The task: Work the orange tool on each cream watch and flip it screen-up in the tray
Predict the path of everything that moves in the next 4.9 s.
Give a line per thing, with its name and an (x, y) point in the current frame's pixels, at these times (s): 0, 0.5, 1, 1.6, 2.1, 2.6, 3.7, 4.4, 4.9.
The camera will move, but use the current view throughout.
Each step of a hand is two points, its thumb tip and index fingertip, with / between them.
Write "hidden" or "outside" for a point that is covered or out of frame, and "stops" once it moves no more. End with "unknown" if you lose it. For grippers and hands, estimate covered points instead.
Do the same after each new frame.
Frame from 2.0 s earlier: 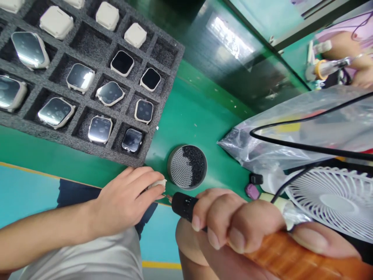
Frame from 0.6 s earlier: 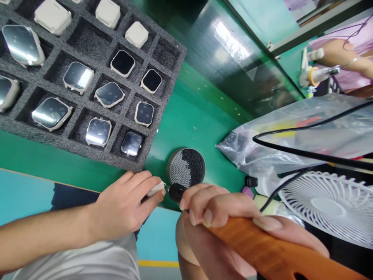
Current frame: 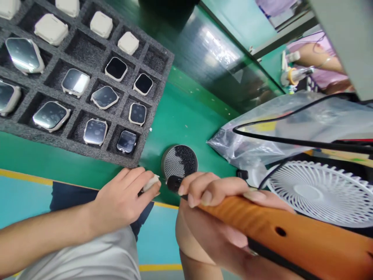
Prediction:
orange electric screwdriver: (271, 227) (276, 206) (269, 202) (287, 227) (261, 217) (255, 214) (272, 220) (260, 213) (277, 216)
cream smartwatch: (149, 184) (154, 180) (154, 181) (151, 182) (151, 183) (151, 183) (148, 185) (72, 39) (80, 47)
left hand: (150, 191)/(158, 184) (149, 194)/(158, 183) (146, 193)/(157, 184) (154, 195)/(159, 184) (153, 193)/(158, 185) (153, 193)/(158, 185) (147, 194)/(159, 188) (64, 46)/(88, 36) (54, 26)/(44, 8)
right hand: (247, 239)/(232, 180) (318, 244)/(261, 183) (312, 246)/(254, 179) (364, 270)/(276, 199) (315, 249)/(256, 195) (281, 227)/(247, 193) (316, 262)/(267, 198) outside/(269, 199) (297, 251)/(274, 190)

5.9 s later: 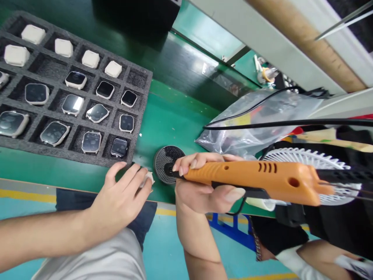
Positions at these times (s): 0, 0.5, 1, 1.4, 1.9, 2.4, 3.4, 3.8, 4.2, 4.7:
orange electric screwdriver: (236, 173) (232, 175) (225, 189) (213, 182) (203, 181) (200, 183) (234, 186) (217, 185) (207, 182) (204, 188)
right hand: (242, 188)/(228, 158) (250, 198)/(231, 161) (265, 228)/(228, 171) (239, 208)/(216, 167) (226, 198)/(202, 168) (217, 191)/(198, 166) (265, 208)/(233, 165) (251, 206)/(215, 168) (235, 202)/(206, 169) (220, 196)/(201, 170)

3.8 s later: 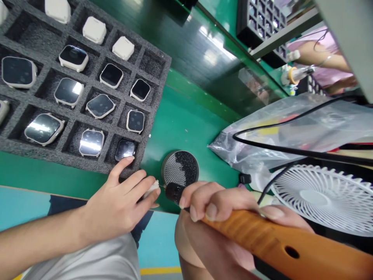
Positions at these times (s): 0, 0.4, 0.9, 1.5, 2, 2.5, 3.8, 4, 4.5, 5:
orange electric screwdriver: (274, 242) (261, 238) (258, 250) (280, 212) (291, 222) (280, 245) (300, 226) (288, 220) (277, 217) (285, 223)
left hand: (152, 201)/(157, 191) (152, 201)/(156, 191) (153, 200)/(155, 190) (144, 201)/(156, 191) (144, 198)/(157, 192) (151, 199)/(158, 191) (144, 200)/(158, 191) (147, 200)/(157, 190) (145, 201)/(155, 192) (149, 202)/(158, 193)

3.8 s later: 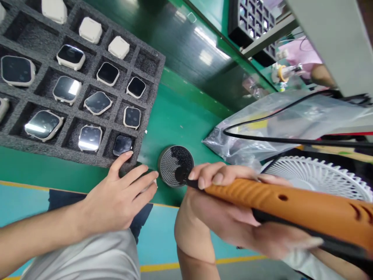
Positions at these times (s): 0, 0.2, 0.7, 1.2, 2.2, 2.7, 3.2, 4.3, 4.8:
orange electric screwdriver: (275, 201) (266, 197) (257, 195) (262, 199) (246, 217) (242, 224) hidden hidden hidden
cream smartwatch: (145, 189) (150, 184) (150, 184) (150, 185) (151, 185) (150, 184) (121, 147) (40, 41) (40, 41)
cream smartwatch: (2, 12) (2, 12) (2, 12) (2, 12) (2, 12) (2, 12) (2, 12) outside (75, 113)
left hand: (143, 194)/(155, 185) (145, 194)/(154, 184) (144, 194)/(153, 186) (147, 195)/(156, 187) (150, 197)/(155, 188) (149, 193)/(154, 187) (115, 168)/(142, 160) (15, 25)/outside unknown
right hand: (323, 241)/(268, 181) (301, 223)/(256, 174) (293, 227)/(251, 174) (312, 244)/(258, 181) (259, 224)/(241, 201) (250, 232)/(237, 195) unknown

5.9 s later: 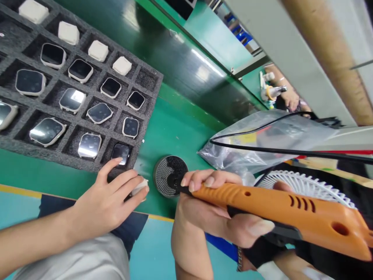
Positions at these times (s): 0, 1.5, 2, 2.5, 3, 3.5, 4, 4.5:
orange electric screwdriver: (252, 201) (234, 220) (223, 215) (221, 215) (206, 220) (255, 206) (243, 199) (241, 200)
left hand: (133, 194)/(146, 190) (141, 198)/(145, 193) (140, 198)/(144, 193) (140, 198)/(144, 193) (139, 197)/(144, 192) (129, 198)/(149, 190) (142, 201)/(147, 190) (144, 204)/(148, 192)
right hand: (273, 222)/(214, 185) (233, 231)/(201, 210) (221, 221)/(193, 208) (208, 227)/(190, 207) (194, 220)/(173, 206) (319, 256)/(277, 188) (278, 241)/(250, 183) (281, 244)/(255, 187)

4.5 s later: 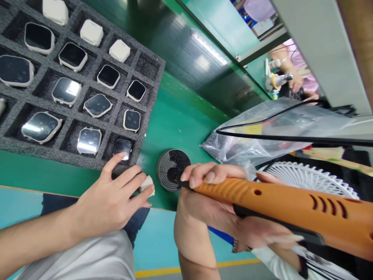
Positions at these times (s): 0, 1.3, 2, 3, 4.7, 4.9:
orange electric screwdriver: (256, 198) (232, 223) (264, 201) (256, 201) hidden (233, 224)
left hand: (148, 199)/(151, 187) (149, 199)/(151, 187) (132, 198)/(152, 184) (142, 197)/(152, 187) (139, 195)/(151, 185) (137, 193)/(150, 185)
right hand: (303, 245)/(274, 184) (235, 238)/(200, 207) (318, 249)/(275, 184) (286, 241)/(255, 178) unknown

